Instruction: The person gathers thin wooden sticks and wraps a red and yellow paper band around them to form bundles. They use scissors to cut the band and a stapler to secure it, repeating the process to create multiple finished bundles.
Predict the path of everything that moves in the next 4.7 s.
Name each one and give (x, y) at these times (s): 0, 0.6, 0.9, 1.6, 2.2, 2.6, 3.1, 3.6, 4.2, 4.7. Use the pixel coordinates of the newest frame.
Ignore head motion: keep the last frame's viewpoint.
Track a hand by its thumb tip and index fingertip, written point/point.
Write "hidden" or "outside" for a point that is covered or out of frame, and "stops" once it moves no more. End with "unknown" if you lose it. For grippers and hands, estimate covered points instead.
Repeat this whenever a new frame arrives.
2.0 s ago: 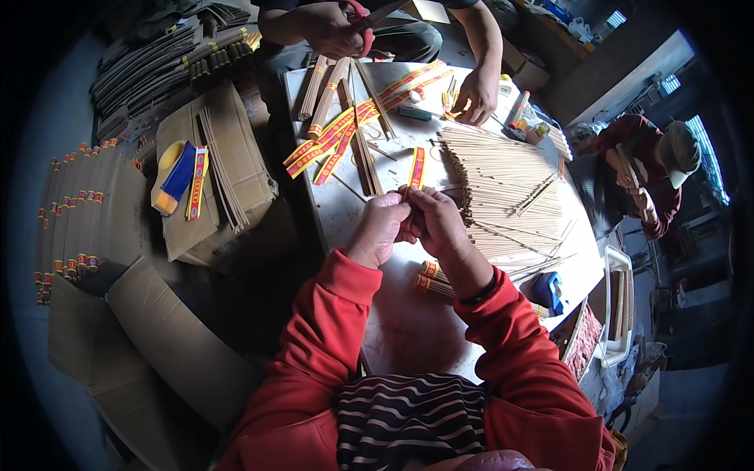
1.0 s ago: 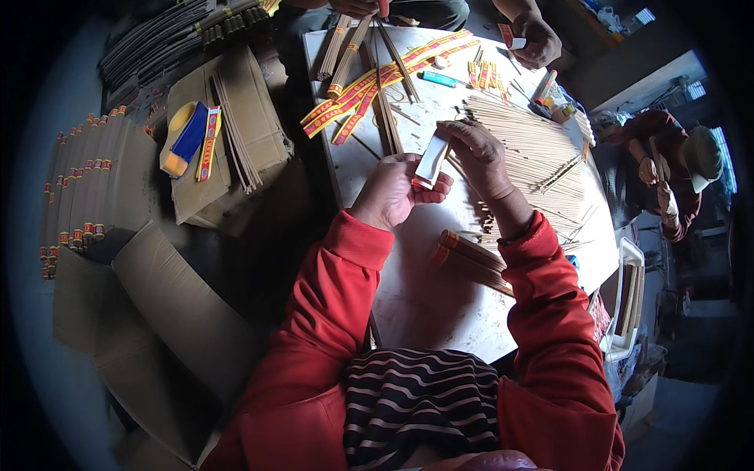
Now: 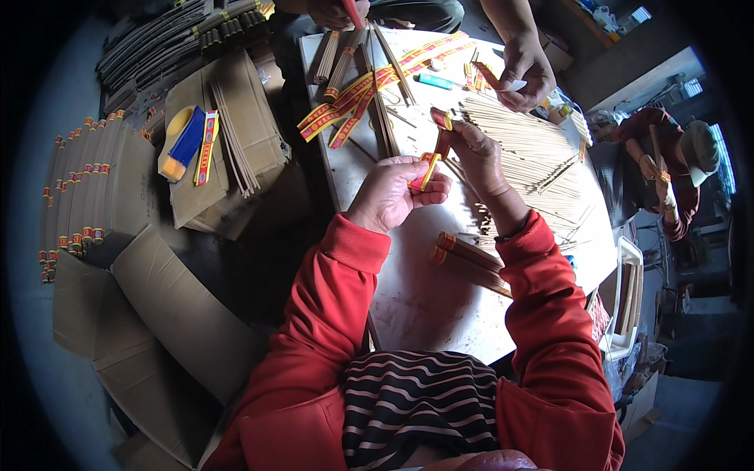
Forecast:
left hand: (424, 160)/(438, 164) (428, 165)/(440, 172) (429, 169)/(441, 176) stops
right hand: (451, 135)/(446, 125) (451, 126)/(448, 113) (455, 121)/(449, 116) (445, 118)/(445, 112) (446, 121)/(442, 118) stops

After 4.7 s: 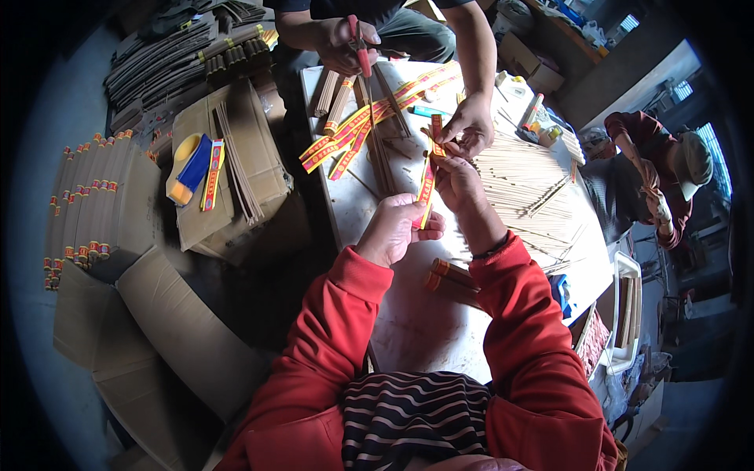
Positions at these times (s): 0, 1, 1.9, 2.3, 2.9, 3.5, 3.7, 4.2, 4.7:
right hand: (439, 155)/(435, 141) (439, 157)/(437, 150) (438, 163)/(425, 162) (431, 191)/(420, 196) stops

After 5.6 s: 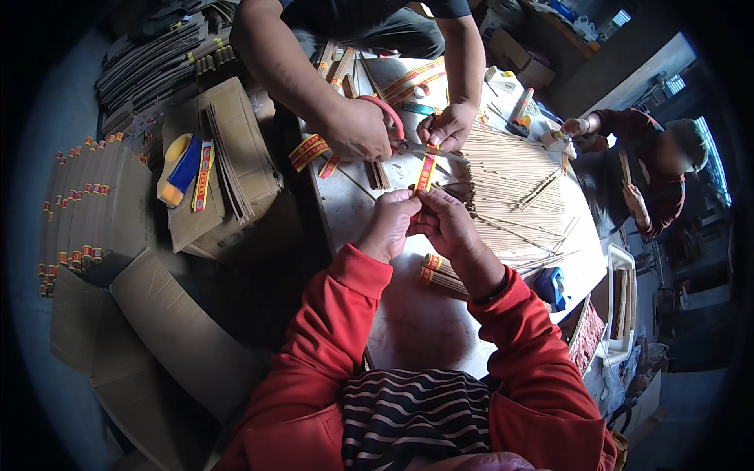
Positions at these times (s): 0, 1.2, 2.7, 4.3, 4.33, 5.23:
short red and yellow paper band: (425, 174) (423, 191) (383, 189) (504, 362) (506, 362) (563, 310)
left hand: (420, 198)/(432, 197) (420, 202)/(430, 203) (383, 173)/(396, 172) (481, 333)/(477, 339) (481, 337)/(478, 343) (487, 300)/(498, 277)
right hand: (425, 191)/(416, 195) (436, 174)/(430, 182) (420, 184)/(409, 191) (510, 356)/(506, 359) (512, 359)/(507, 361) (558, 297)/(552, 299)

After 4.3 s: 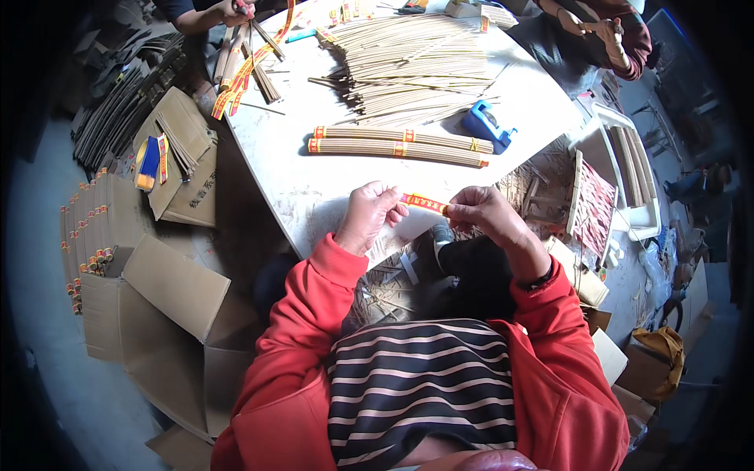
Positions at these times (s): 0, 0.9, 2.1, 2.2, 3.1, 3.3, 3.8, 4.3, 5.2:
short red and yellow paper band: (425, 203) (460, 116) (400, 118) stops
long red and yellow paper band: (253, 61) (253, 61) (277, 2) outside (332, 78) (337, 88) (342, 95) (344, 100) (343, 103)
left hand: (398, 187)/(401, 197) (410, 157)/(413, 130) (267, 128)/(268, 116) (263, 119)/(265, 109) (257, 83)/(273, 79) (275, 78)/(297, 79) (297, 79)/(310, 82) stops
right hand: (449, 206)/(450, 213) (482, 123)/(478, 129) outside outside (270, 74)/(261, 91) (282, 94)/(276, 111) (290, 119)/(283, 139) (296, 127)/(290, 145) (298, 130)/(291, 148)

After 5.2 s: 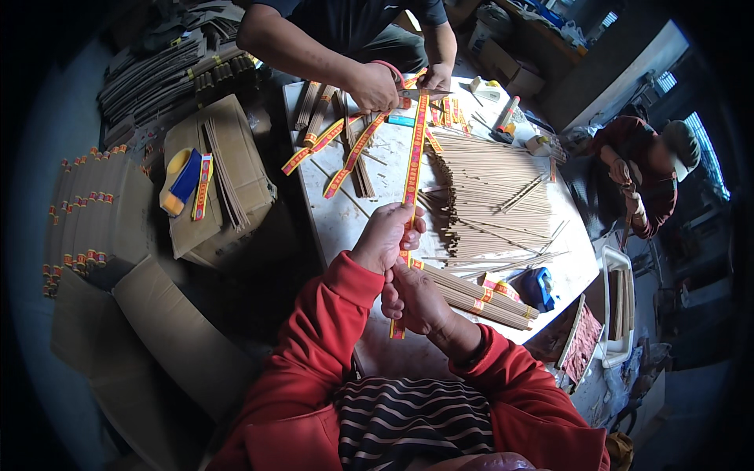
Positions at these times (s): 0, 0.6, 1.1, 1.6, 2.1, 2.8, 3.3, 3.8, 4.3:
right hand: (401, 259)/(390, 278) (406, 250)/(392, 271) (417, 157)/(397, 170) (412, 159)/(400, 162) (411, 160)/(398, 163) (414, 158)/(402, 162) stops

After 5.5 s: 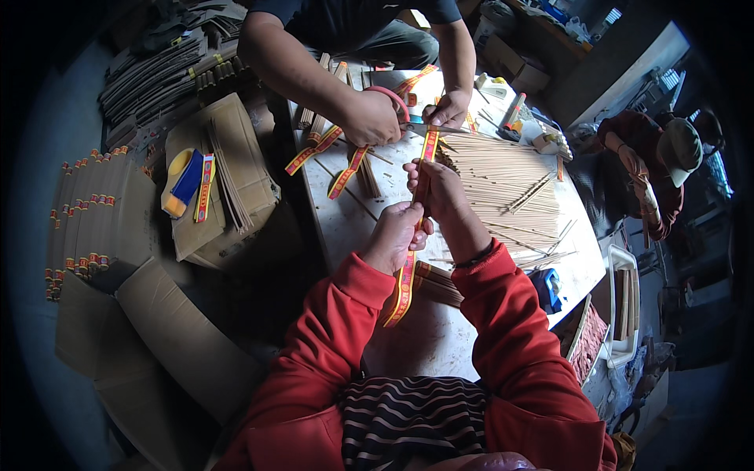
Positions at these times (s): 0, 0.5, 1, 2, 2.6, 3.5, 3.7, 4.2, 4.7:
long red and yellow paper band: (417, 223) (418, 223) (417, 222) (401, 222) stops
right hand: (426, 160)/(414, 163) (426, 160)/(415, 163) (425, 160)/(414, 162) (413, 173)/(400, 180) (472, 231)/(471, 225) (513, 289)/(519, 289) (515, 287)/(520, 287) (512, 287)/(519, 288) (508, 232)/(511, 228)

